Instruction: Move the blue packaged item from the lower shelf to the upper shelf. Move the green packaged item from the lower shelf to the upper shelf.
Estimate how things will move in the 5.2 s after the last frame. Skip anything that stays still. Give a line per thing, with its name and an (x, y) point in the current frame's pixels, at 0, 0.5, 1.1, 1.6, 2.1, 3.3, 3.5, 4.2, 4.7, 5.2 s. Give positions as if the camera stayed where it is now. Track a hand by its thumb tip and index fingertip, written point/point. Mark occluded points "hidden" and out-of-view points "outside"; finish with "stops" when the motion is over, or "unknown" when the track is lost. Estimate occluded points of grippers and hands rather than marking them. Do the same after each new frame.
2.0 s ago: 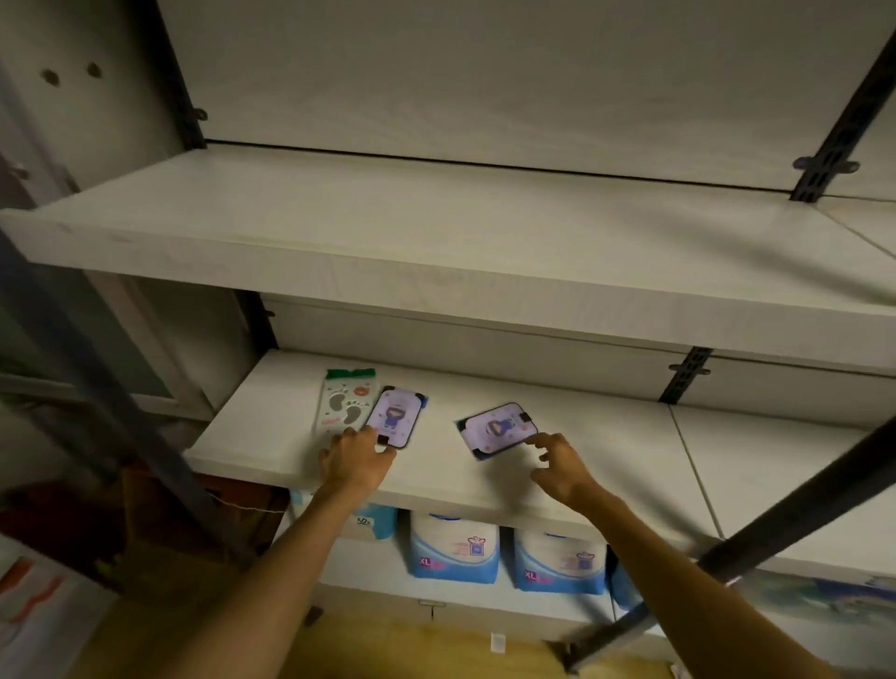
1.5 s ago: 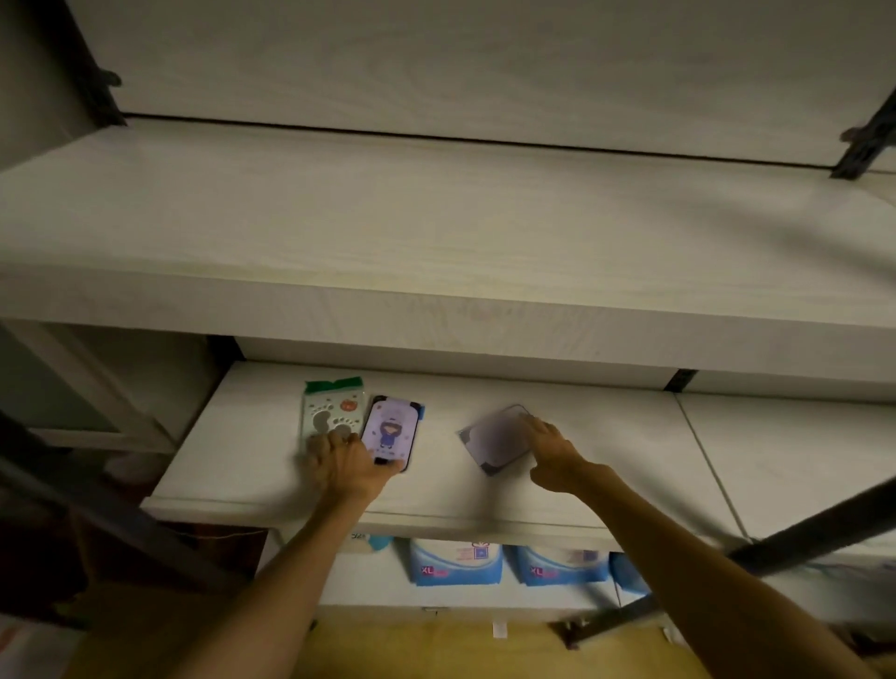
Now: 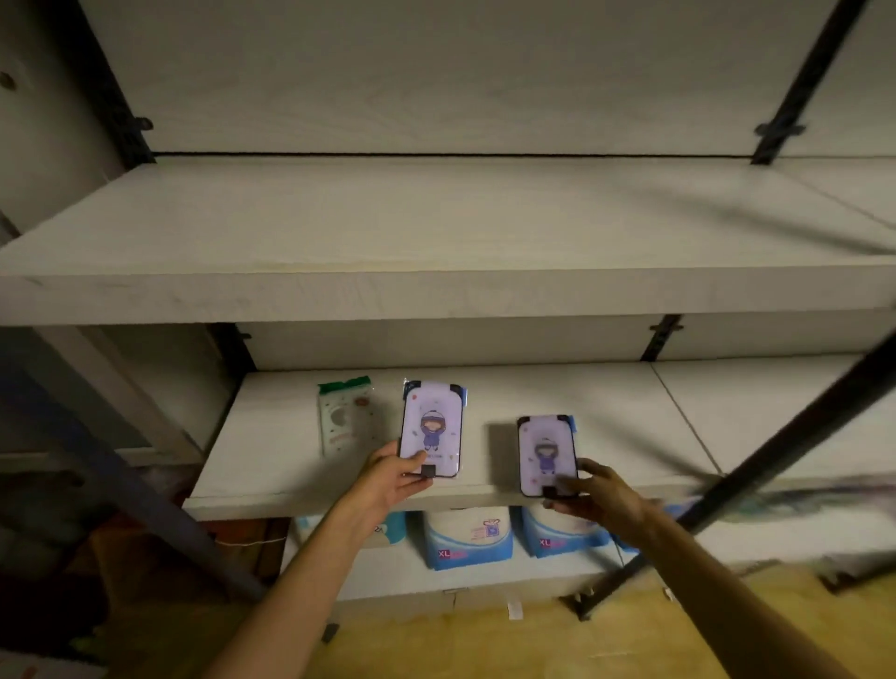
purple cartoon packet: (433, 428) (608, 455) outside outside outside outside stops
purple cartoon packet: (546, 455) (726, 490) outside outside outside outside stops
left hand: (428, 456)/(428, 442) (603, 494)/(601, 475) outside outside outside outside outside outside (788, 499)/(764, 465) (469, 522)/(461, 504)
right hand: (560, 484)/(554, 473) (744, 530)/(724, 506) outside outside outside outside outside outside (848, 477)/(808, 457) (588, 499)/(565, 485)

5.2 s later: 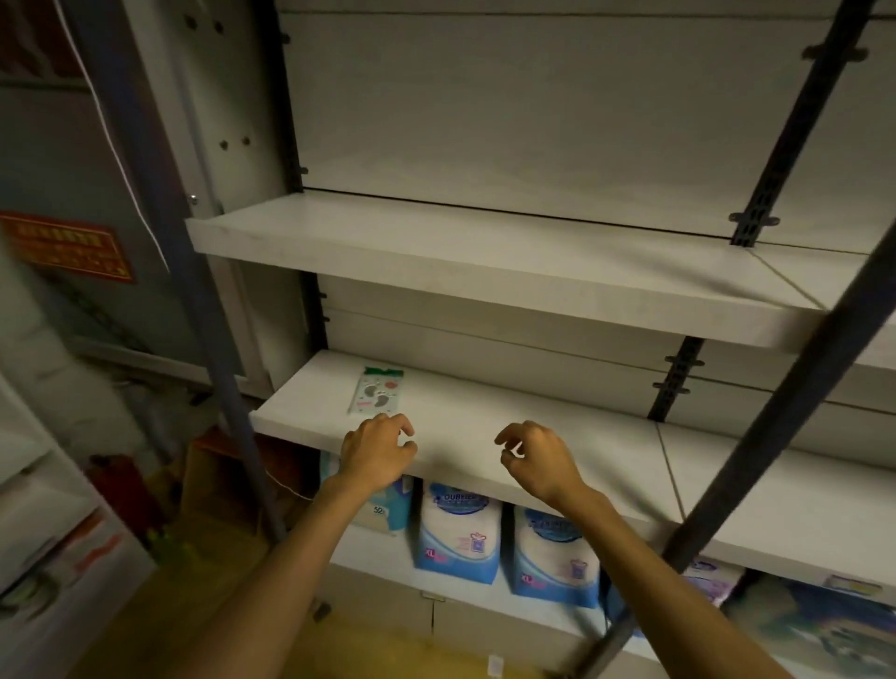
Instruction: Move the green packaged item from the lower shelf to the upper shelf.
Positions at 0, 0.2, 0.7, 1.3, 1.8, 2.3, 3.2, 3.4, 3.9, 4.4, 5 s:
green footprint packet: (375, 392) (375, 392) (375, 392) (376, 387) (399, 384) (401, 384) (405, 387) (430, 389) (616, 461) outside outside
left hand: (412, 441)/(413, 433) (385, 424)/(384, 419) (372, 398)/(347, 405) (373, 406)/(358, 414) (398, 389)/(357, 409) (412, 401)/(377, 398) (391, 397)/(394, 396) (415, 408)/(419, 403) (581, 484)/(584, 472) outside outside
right hand: (504, 454)/(493, 443) (470, 435)/(461, 427) (419, 420)/(417, 417) (416, 428)/(416, 428) (410, 432)/(414, 430) (438, 447)/(439, 443) (421, 411)/(426, 419) (429, 422)/(437, 421) (622, 527)/(625, 511) outside outside

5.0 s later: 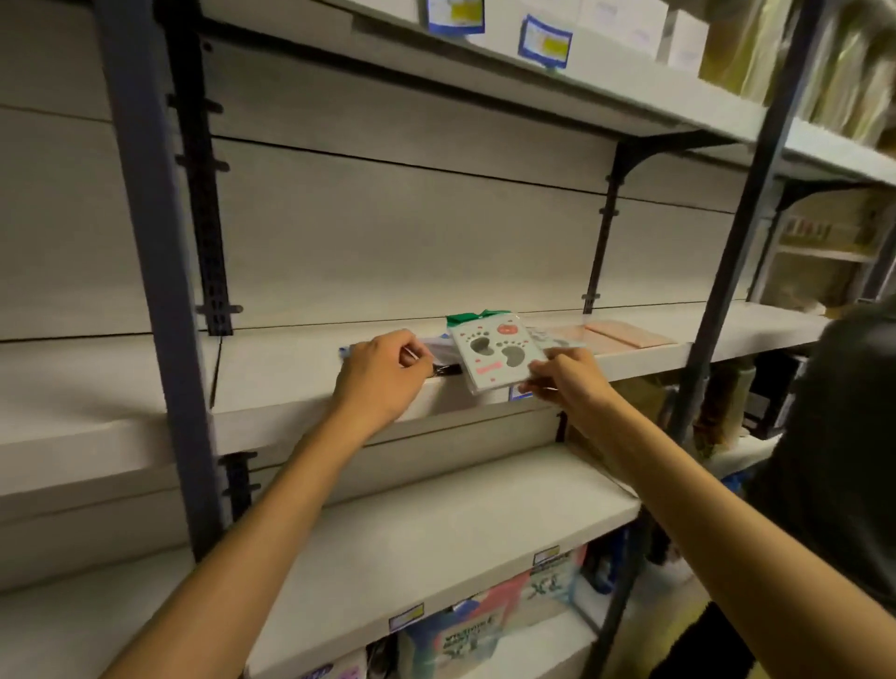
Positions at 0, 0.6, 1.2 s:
left hand: (425, 356)/(429, 361) (414, 324)/(419, 329) (423, 339)/(433, 344)
right hand: (537, 372)/(526, 368) (534, 335)/(527, 341) (529, 351)/(526, 348)

